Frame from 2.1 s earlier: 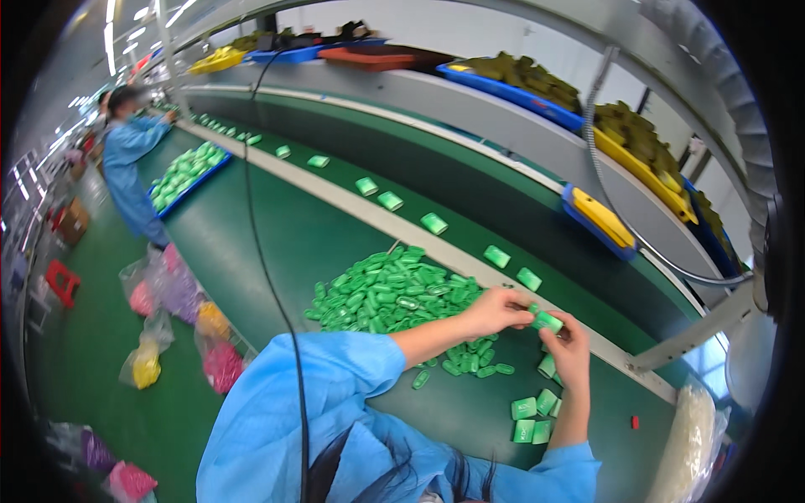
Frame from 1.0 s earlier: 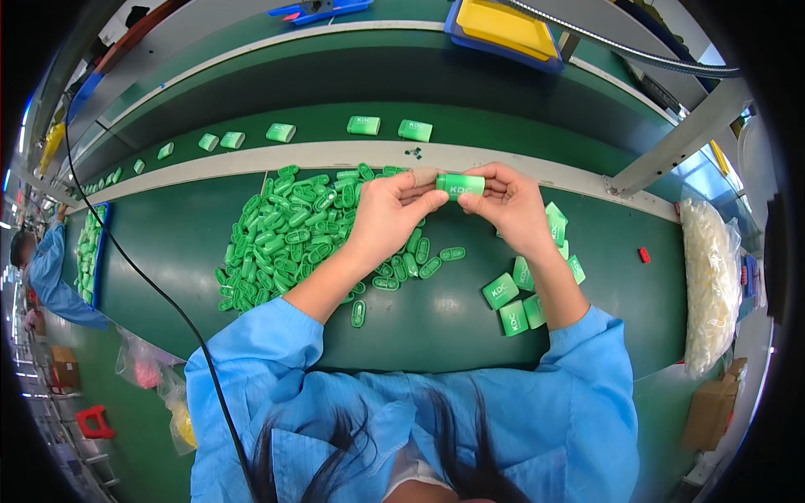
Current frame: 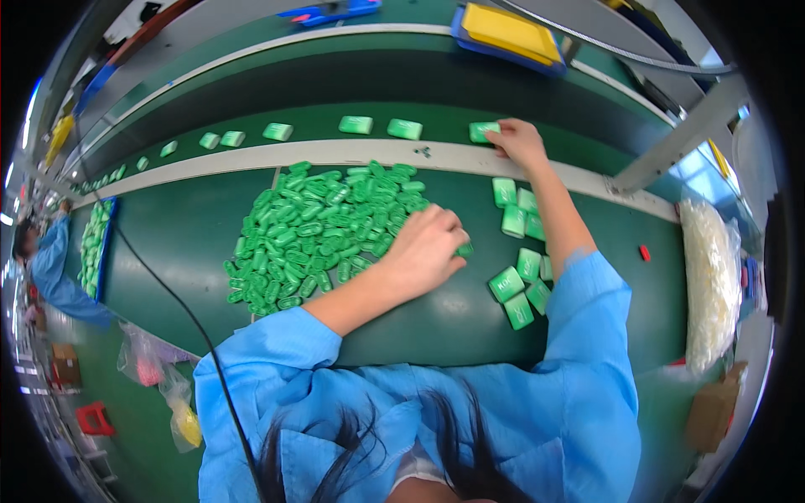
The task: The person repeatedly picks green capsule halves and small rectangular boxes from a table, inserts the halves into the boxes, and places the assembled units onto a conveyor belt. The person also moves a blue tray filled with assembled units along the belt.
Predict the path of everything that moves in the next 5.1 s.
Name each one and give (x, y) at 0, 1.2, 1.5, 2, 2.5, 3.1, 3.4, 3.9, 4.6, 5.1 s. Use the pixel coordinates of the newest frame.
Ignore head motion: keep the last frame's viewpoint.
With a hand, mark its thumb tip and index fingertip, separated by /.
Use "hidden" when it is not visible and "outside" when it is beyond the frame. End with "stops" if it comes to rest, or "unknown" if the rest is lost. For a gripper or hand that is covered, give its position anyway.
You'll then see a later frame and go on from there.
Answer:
green KDC box: (484, 131) (443, 130) stops
green KDC box: hidden (493, 174) (496, 176) (460, 194) (417, 179) (446, 189) (462, 193) (466, 197) (474, 194) (474, 197)
green capsule half: hidden hidden hidden (437, 193) (422, 179) (443, 186) (448, 190) stops
left hand: (460, 261)/(464, 241) (466, 193)/(463, 172) (465, 200)/(462, 182) (447, 207)/(448, 196) (424, 190)/(431, 175) (437, 201)/(444, 170) (444, 203)/(448, 173) (442, 202)/(447, 184) (445, 191)/(451, 178) (449, 200)/(452, 183)
right hand: (488, 133)/(498, 124) (484, 189)/(486, 174) (487, 194)/(490, 176) (466, 206)/(463, 184) (455, 203)/(456, 194) (463, 202)/(460, 193) (470, 200)/(466, 194) stops

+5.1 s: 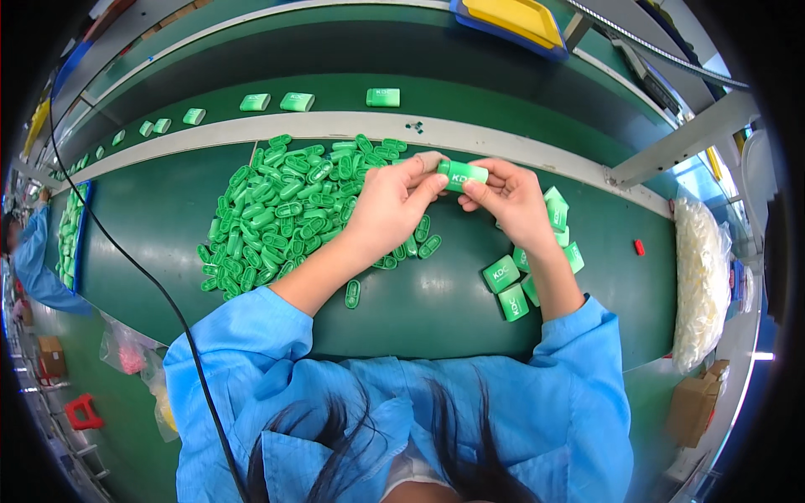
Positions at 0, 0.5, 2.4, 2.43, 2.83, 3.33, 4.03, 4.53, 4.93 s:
green KDC box: (465, 177) (468, 178) (418, 96) stops
green KDC box: hidden hidden (493, 173) (493, 175) (489, 174) (483, 175) (458, 173) (489, 107) (459, 110)
green capsule half: hidden hidden (422, 162) (422, 163) (430, 161) (443, 168) (442, 166) hidden hidden
left hand: (442, 180)/(445, 162) (437, 194)/(437, 156) (420, 176)/(430, 168) (421, 176)/(432, 168) (425, 169)/(426, 150) (439, 175)/(440, 154) (433, 182)/(441, 150) (418, 229)/(435, 219) (460, 190)/(467, 168)
right hand: (466, 183)/(462, 172) (459, 187)/(465, 171) (461, 179)/(462, 154) (463, 179)/(464, 155) (461, 178)/(460, 161) (469, 182)/(470, 165) (463, 179)/(471, 162) (508, 114)/(516, 113) (491, 219)/(514, 203)

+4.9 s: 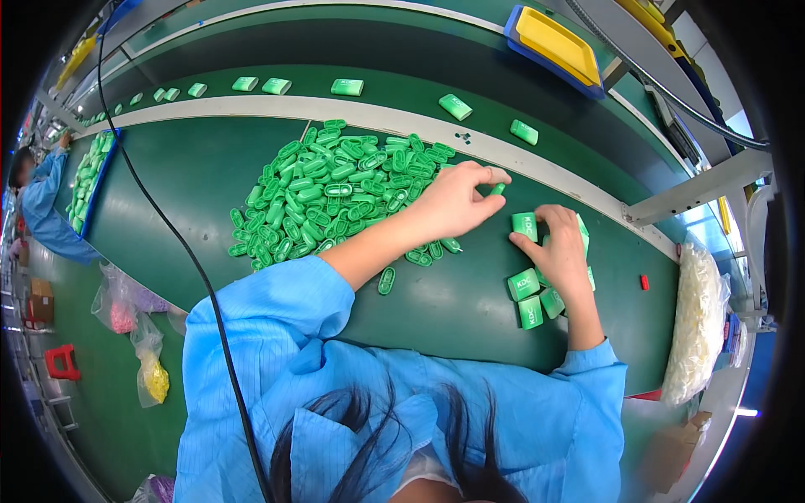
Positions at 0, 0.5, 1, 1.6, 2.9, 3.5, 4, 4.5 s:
green KDC box: (525, 226) (511, 186) (514, 191) (512, 185) (537, 131) stops
green KDC box: hidden hidden hidden hidden (523, 189) (516, 190) (511, 190) (533, 136)
green capsule half: (497, 190) (486, 175) (491, 184) (491, 179) hidden hidden hidden hidden
left hand: (497, 201)/(506, 182) (486, 180)/(489, 167) (488, 194)/(489, 175) (485, 192)/(497, 159) (485, 183)/(487, 160) (486, 193)/(488, 172) (479, 200)/(489, 166) (451, 230)/(455, 214)
right hand: (519, 232)/(541, 220) (501, 194)/(500, 188) (503, 201)/(502, 186) (505, 197)/(510, 181) (507, 195)/(507, 179) (501, 199)/(504, 181) (500, 199)/(509, 177) (538, 135)/(546, 131)

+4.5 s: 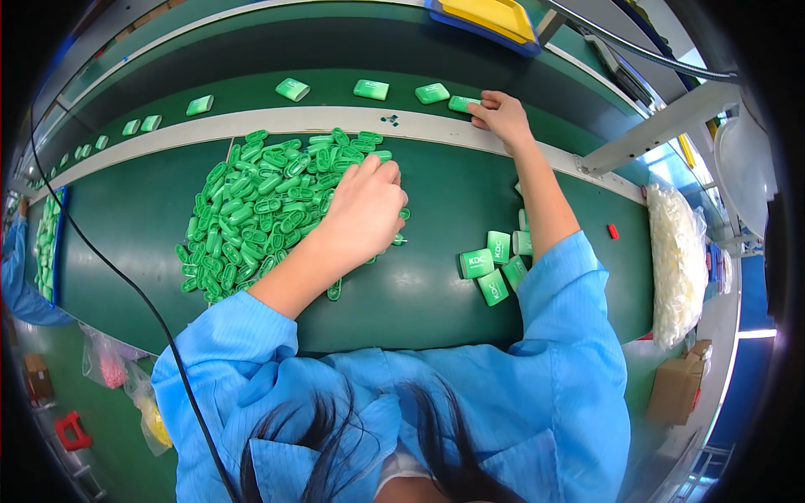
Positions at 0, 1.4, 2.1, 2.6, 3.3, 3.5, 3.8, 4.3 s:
green KDC box: (464, 104) (411, 99) stops
green KDC box: hidden (444, 169) (428, 141) (458, 106) stops
green KDC box: (527, 188) (527, 188) (527, 188) (527, 188) (444, 162) (446, 161) (442, 165) (440, 164)
green capsule half: hidden (415, 162) (413, 136) hidden hidden hidden hidden hidden
left hand: (393, 220)/(394, 203) (415, 174)/(411, 153) (414, 165)/(408, 123) (394, 183)/(395, 167) (417, 168)/(415, 156) (416, 162)/(412, 151) (422, 168)/(416, 153) (421, 185)/(411, 150)
right hand: (472, 103)/(480, 97) (442, 173)/(445, 161) (441, 148)/(447, 136) (501, 134)/(511, 120) (442, 165)/(436, 155) (443, 167)/(439, 156) (441, 171)/(437, 154) (437, 174)/(441, 158)

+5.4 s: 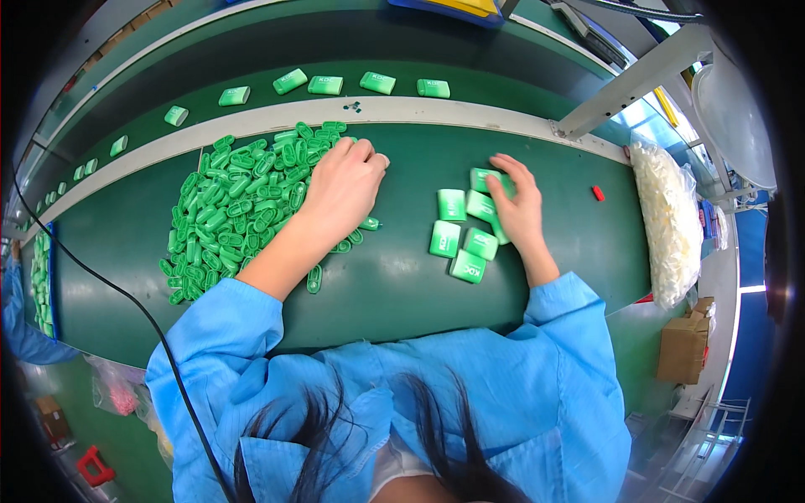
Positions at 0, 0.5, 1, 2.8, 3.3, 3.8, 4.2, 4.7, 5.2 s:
green KDC box: (485, 181) (428, 152) (383, 97) (387, 118) (429, 77) (428, 67) stops
green KDC box: (452, 205) (452, 205) (452, 205) (452, 205) (452, 205) (400, 193) (394, 129) (394, 135) (395, 139)
green capsule half: hidden hidden (381, 136) (364, 125) hidden hidden hidden hidden hidden
green capsule half: hidden hidden hidden hidden hidden (375, 145) (367, 126) (373, 132) (374, 138)
left hand: (377, 173)/(379, 165) (377, 172)/(383, 161) (376, 119)/(381, 122) (365, 137)/(362, 109) (358, 164)/(358, 146) (373, 156)/(372, 134) (371, 137)/(369, 125) (376, 143)/(371, 127) (378, 153)/(368, 122)
right hand: (492, 179)/(496, 161) (439, 165)/(442, 147) (406, 99)/(394, 90) (392, 134)/(391, 115) (430, 79)/(438, 74) (399, 192)/(410, 174) (398, 131)/(392, 114) (398, 141)/(393, 124) (398, 147)/(399, 125)

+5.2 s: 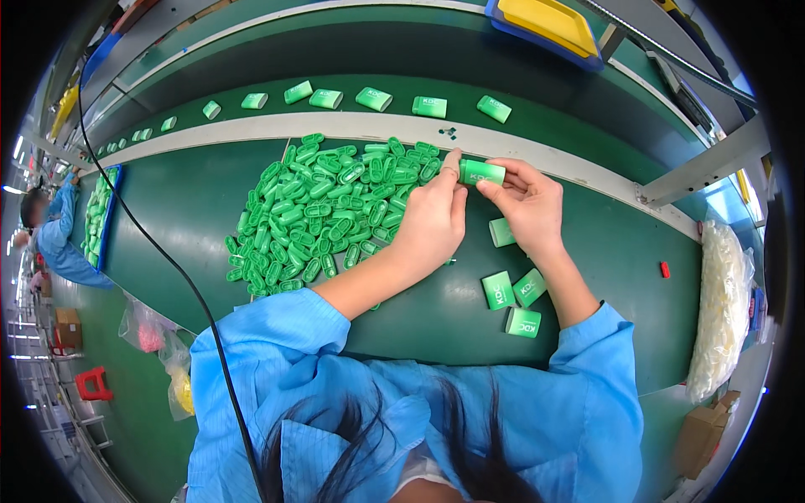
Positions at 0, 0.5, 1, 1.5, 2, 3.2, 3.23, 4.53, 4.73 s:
green KDC box: (482, 174) (490, 173) (485, 178) (529, 120) (501, 111) stops
green KDC box: (503, 231) (503, 231) (503, 231) (503, 231) (492, 183) (491, 168) (490, 166) (519, 123) (519, 123)
green KDC box: (537, 203) (537, 203) (537, 203) (537, 203) hidden hidden hidden (505, 174) (490, 162)
left hand: (463, 186)/(459, 152) (466, 178)/(469, 158) (460, 186)/(466, 158) (422, 153)/(428, 141) (463, 173)/(467, 159) (469, 180)/(467, 150) (470, 179)/(468, 147) (463, 161)/(465, 155) (463, 166)/(467, 156)
right hand: (484, 184)/(489, 162) (492, 181)/(490, 162) (484, 188)/(489, 167) (538, 131)/(545, 118) (490, 201)/(488, 175) (492, 180)/(492, 162) (492, 179)/(492, 161) (496, 180)/(501, 166) (482, 169)/(484, 157)

